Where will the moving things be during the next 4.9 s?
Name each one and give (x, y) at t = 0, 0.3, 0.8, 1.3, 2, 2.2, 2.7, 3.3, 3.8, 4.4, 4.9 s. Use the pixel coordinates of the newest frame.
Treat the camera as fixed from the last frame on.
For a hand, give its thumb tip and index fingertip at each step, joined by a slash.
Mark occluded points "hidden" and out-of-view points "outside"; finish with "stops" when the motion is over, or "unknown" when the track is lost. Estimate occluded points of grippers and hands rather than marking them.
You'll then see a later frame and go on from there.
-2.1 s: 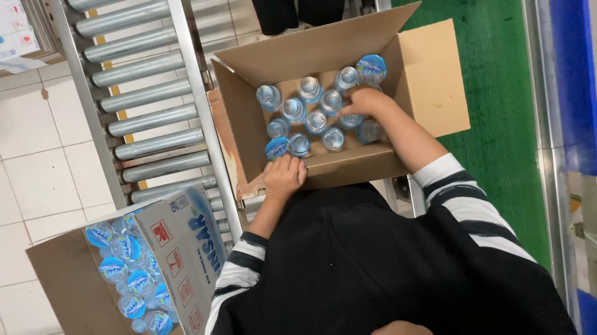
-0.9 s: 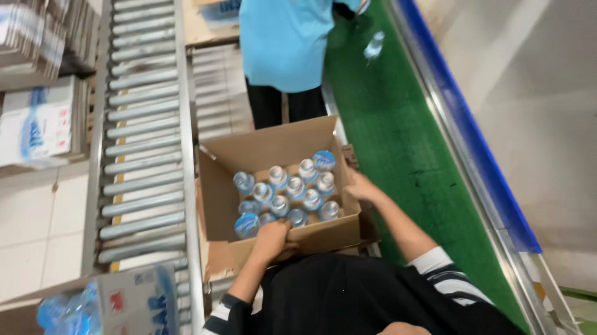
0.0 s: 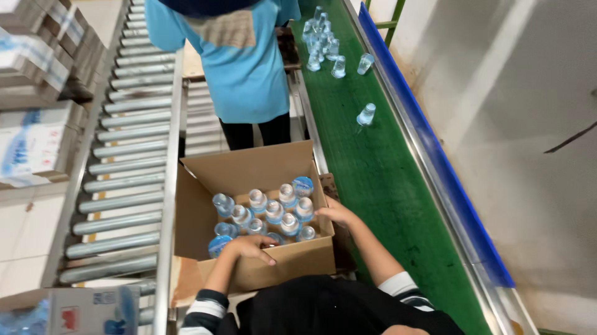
clear water cup with blue lid: (367, 114) (367, 114) (367, 114) (367, 114) (367, 114) (419, 136) (464, 198) (457, 231) (461, 187) (411, 177) (230, 200)
pair of blue-lidded water cups: hidden hidden hidden (366, 96) (366, 96) (366, 96) (366, 96) (366, 96) (443, 127) (297, 111) (192, 206)
left hand: (280, 270)/(286, 252) (277, 271)/(280, 249) (289, 276)/(287, 255) (291, 269)/(289, 253) (305, 231)/(300, 234) (351, 221)/(341, 221) (383, 233)/(382, 225) (382, 208)/(402, 209) (370, 173)/(387, 168) (303, 197)/(296, 174) (233, 263)/(221, 235)
right hand: (310, 215)/(306, 195) (309, 216)/(311, 192) (322, 225)/(328, 199) (325, 222)/(326, 199) (383, 204)/(393, 194) (394, 194)/(402, 182) (423, 253)/(437, 238) (414, 262)/(440, 259) (435, 197)/(440, 212) (428, 182)/(415, 178) (220, 218)/(235, 196)

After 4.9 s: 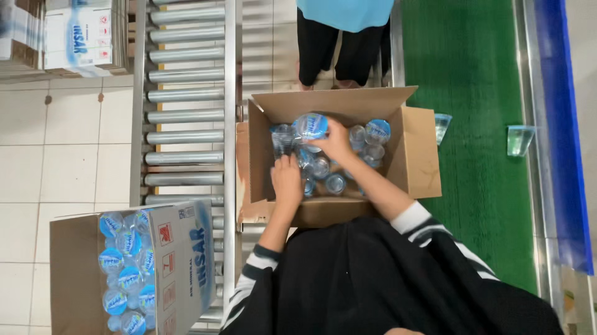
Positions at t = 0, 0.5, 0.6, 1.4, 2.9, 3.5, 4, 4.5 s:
open cardboard box: (331, 156) (331, 156) (331, 156) (331, 156) (331, 156) (323, 149) stops
clear water cup with blue lid: (311, 128) (341, 131) stops
pair of blue-lidded water cups: (285, 141) (313, 137) (318, 135) (316, 136) (311, 140) stops
clear water cup with blue lid: (441, 128) (441, 128) (441, 128) (535, 197) (358, 148) stops
left hand: (304, 187)/(295, 160) (308, 180)/(307, 178) (304, 180)/(296, 166) (294, 132)/(290, 132) (326, 183)/(326, 159) stops
right hand: (298, 144)/(314, 121) (393, 136)/(402, 125) (470, 145)/(492, 139) (526, 180)/(549, 202) (373, 148)/(379, 136) (395, 150)/(410, 141) (392, 147)/(410, 140) (387, 150)/(408, 142)

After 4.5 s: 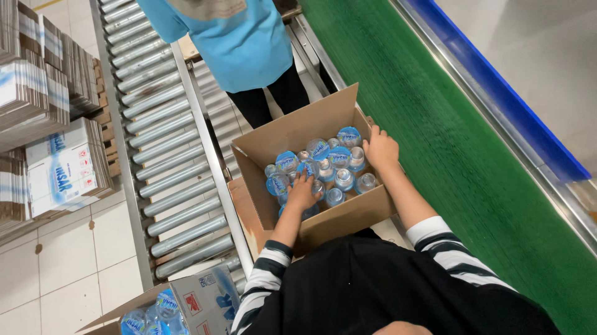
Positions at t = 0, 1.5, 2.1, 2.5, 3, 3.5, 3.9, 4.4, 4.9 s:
left hand: (326, 198)/(316, 178) (320, 189)/(310, 177) (318, 188)/(305, 171) (319, 197)/(302, 182) (314, 177)/(295, 154) (312, 183)/(302, 167) (318, 184)/(310, 173) (315, 180)/(305, 170) (309, 190)/(297, 185)
right hand: (363, 145)/(375, 131) (362, 144)/(374, 134) (362, 146)/(373, 130) (346, 152)/(356, 119) (341, 162)/(351, 149) (342, 156)/(349, 134) (340, 165)/(349, 143) (349, 164)/(362, 137) (342, 176)/(350, 154)

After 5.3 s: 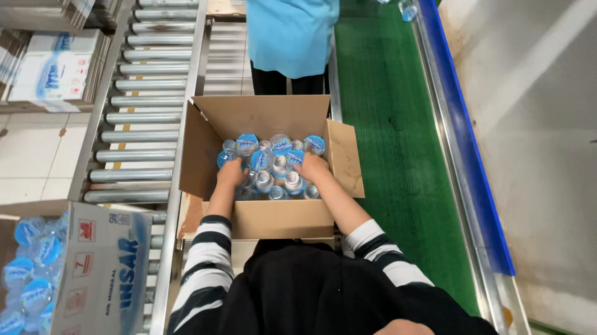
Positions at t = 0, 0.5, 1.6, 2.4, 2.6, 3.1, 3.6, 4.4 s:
left hand: (251, 173)/(245, 166) (250, 173)/(243, 166) (248, 175)/(241, 168) (248, 171)/(241, 167) (250, 171)/(242, 166) (253, 177)/(243, 172) (265, 169)/(256, 171) (402, 156)/(402, 157)
right hand: (292, 169)/(311, 147) (291, 172)/(310, 155) (294, 167)/(310, 159) (294, 168)/(306, 158) (297, 168)/(309, 153) (299, 167)/(311, 153) (296, 146)/(297, 131) (438, 201)/(450, 220)

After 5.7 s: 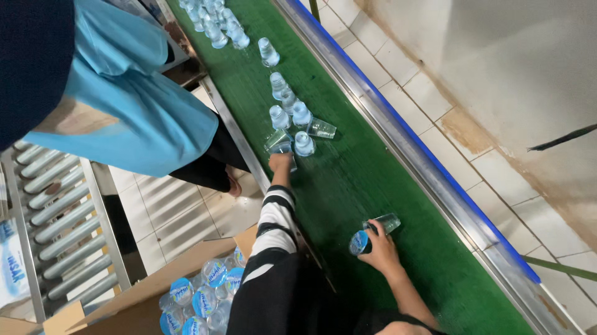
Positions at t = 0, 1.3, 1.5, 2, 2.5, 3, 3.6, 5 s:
pair of blue-lidded water cups: (371, 234) (196, 324) (195, 324) (223, 295) hidden hidden hidden hidden
clear water cup with blue lid: (285, 156) outside outside hidden hidden hidden hidden hidden
pair of blue-lidded water cups: (312, 137) (312, 137) (312, 137) (380, 229) (404, 252) (317, 276) hidden hidden
pair of blue-lidded water cups: (290, 115) (290, 115) (290, 115) (290, 115) (361, 222) (237, 260) (228, 267) (228, 267)
clear water cup with blue lid: hidden hidden hidden (335, 202) (335, 202) (335, 202) (425, 303) (231, 310)
clear water cup with blue lid: hidden hidden hidden (318, 217) (318, 217) (318, 217) (318, 217) (155, 328)
left hand: (298, 154)/(282, 161) outside/(203, 330) outside/(164, 323) (288, 284)/(279, 260) (362, 220)/(364, 214) (223, 277)/(227, 256) (329, 261)/(329, 245) (207, 324)/(190, 291)
right hand: (358, 262)/(363, 235) outside/(221, 298) (219, 322)/(212, 296) (349, 249)/(370, 235) (406, 242)/(406, 256) (284, 328)/(293, 299) (403, 309)/(447, 291) outside/(207, 314)

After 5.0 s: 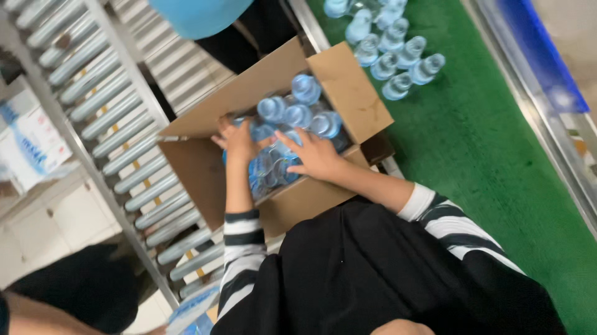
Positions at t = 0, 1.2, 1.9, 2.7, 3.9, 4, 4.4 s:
pair of blue-lidded water cups: (412, 77) (365, 145) hidden hidden hidden hidden hidden
pair of blue-lidded water cups: hidden (237, 182) (251, 170) (251, 170) hidden hidden hidden
clear water cup with blue lid: hidden (408, 103) (408, 103) (497, 104) hidden hidden hidden
pair of blue-lidded water cups: hidden hidden (427, 146) (418, 125) (253, 189) stops
clear water cup with blue lid: hidden hidden hidden hidden (441, 190) (441, 190) (512, 198)
clear water cup with blue lid: hidden hidden hidden hidden (448, 169) (448, 169) (479, 170)
left hand: (279, 145)/(253, 121) (238, 176)/(230, 160) (412, 195)/(416, 192) (429, 126)/(424, 110) (324, 169)/(309, 157) (416, 176)/(413, 160) (504, 181)/(491, 172)
right hand: (290, 175)/(277, 137) (377, 149)/(387, 119) (454, 197)/(504, 182) (434, 112)/(466, 68) (441, 191)/(465, 172) (432, 210)/(474, 190) (509, 207)/(522, 184)

